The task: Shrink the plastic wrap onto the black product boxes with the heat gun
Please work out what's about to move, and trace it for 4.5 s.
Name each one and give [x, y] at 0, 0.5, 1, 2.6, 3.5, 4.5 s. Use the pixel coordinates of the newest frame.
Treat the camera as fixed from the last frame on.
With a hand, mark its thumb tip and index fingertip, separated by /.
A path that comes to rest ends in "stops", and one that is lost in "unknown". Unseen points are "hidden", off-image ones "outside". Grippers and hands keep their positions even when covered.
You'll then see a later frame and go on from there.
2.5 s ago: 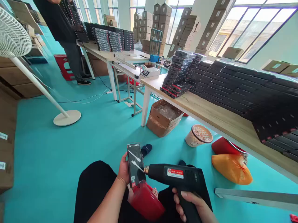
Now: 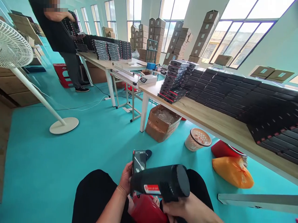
black heat gun: [159, 182] [185, 169] [181, 165] [168, 163] [161, 178] [162, 170]
black plastic-wrapped cable box: [138, 168] [141, 174] [141, 175] [139, 171] [127, 164] hidden
left hand: [135, 161]/[140, 162] [137, 162]/[144, 165] [138, 163]/[144, 168] [135, 161]/[142, 162] [124, 160]/[127, 159] unknown
right hand: [161, 206]/[164, 210] [185, 176]/[179, 177] [180, 172]/[174, 173] [173, 186]/[173, 185] [164, 195]/[163, 199] [164, 188]/[161, 189]

